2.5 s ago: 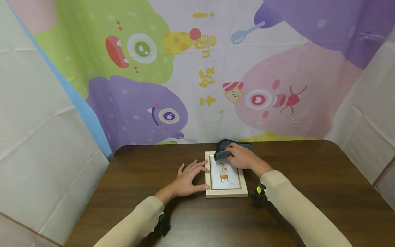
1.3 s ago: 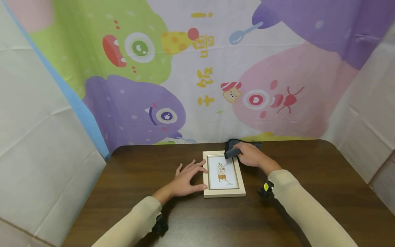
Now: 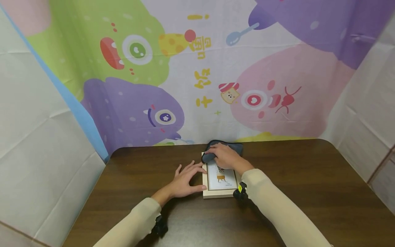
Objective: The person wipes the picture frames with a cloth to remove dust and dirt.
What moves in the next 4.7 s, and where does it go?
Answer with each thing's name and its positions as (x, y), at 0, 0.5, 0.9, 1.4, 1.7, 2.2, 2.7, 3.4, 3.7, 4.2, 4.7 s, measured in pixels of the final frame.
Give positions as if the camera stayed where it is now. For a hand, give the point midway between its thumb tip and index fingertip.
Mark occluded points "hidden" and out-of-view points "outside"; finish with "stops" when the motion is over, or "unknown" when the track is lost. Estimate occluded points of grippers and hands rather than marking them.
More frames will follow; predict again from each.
dark gray cleaning cloth: (220, 148) (219, 150) (219, 149) (227, 148) (231, 149) (234, 148) (228, 149) (220, 149) (217, 146) (214, 147) (214, 148)
right hand: (207, 154) (206, 155) (207, 155) (216, 154) (222, 154) (225, 154) (217, 153) (209, 153) (208, 145) (204, 146) (203, 146)

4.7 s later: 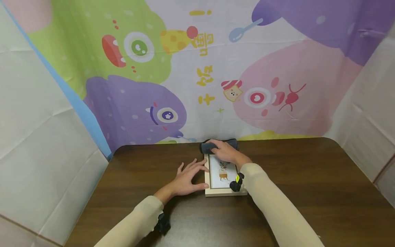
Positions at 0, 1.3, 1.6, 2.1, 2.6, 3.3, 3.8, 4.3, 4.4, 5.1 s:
dark gray cleaning cloth: (216, 146) (229, 145) (235, 144) (231, 144) (220, 146) (219, 145) (229, 145) (236, 145) (236, 145) (225, 146)
right hand: (205, 145) (221, 141) (228, 139) (222, 139) (210, 143) (209, 143) (221, 141) (228, 140) (228, 139) (215, 143)

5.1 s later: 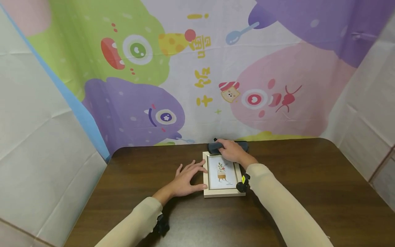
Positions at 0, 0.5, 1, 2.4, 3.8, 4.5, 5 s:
dark gray cleaning cloth: (223, 147) (216, 147) (218, 147) (233, 142) (235, 185) (229, 214) (233, 220)
right hand: (213, 144) (205, 147) (207, 146) (230, 136) (230, 175) (217, 218) (214, 239)

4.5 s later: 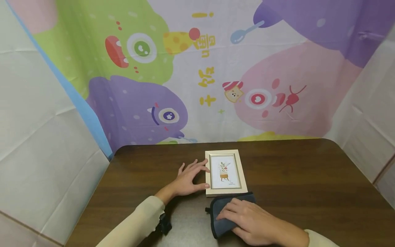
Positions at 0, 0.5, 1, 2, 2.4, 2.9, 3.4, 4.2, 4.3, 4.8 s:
dark gray cleaning cloth: (231, 213) (236, 220) stops
left hand: (208, 175) (208, 176) (208, 176) (201, 174) (198, 182) (198, 191) (203, 203) (218, 229) (220, 232) (229, 238)
right hand: (220, 218) (216, 238) (217, 239) (226, 228) (231, 208) (234, 188) (235, 172) stops

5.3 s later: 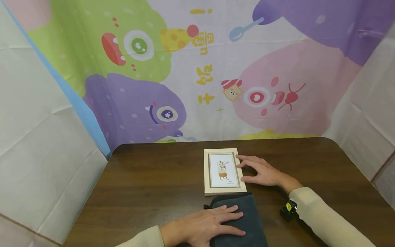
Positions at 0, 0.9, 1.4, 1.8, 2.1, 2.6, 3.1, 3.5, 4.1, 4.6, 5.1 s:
dark gray cleaning cloth: (237, 220) (237, 220) (237, 219) (231, 214) (227, 205) (214, 184) (208, 164) (205, 152) (207, 155) (207, 155) (207, 161)
left hand: (231, 239) (229, 229) (229, 226) (223, 212) (216, 200) (203, 181) (199, 162) (198, 152) (202, 157) (201, 159) (201, 165)

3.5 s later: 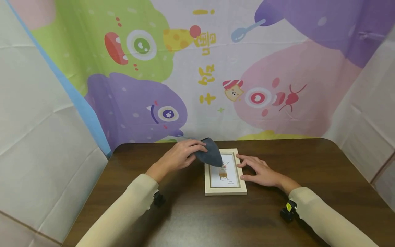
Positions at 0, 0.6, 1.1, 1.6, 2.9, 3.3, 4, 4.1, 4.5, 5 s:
dark gray cleaning cloth: (206, 152) (207, 155) (207, 155) (208, 161) (209, 176) (209, 165) (209, 154) (209, 154) (208, 160) (209, 174)
left hand: (199, 152) (202, 157) (202, 159) (202, 165) (203, 182) (203, 169) (203, 158) (203, 158) (203, 165) (203, 179)

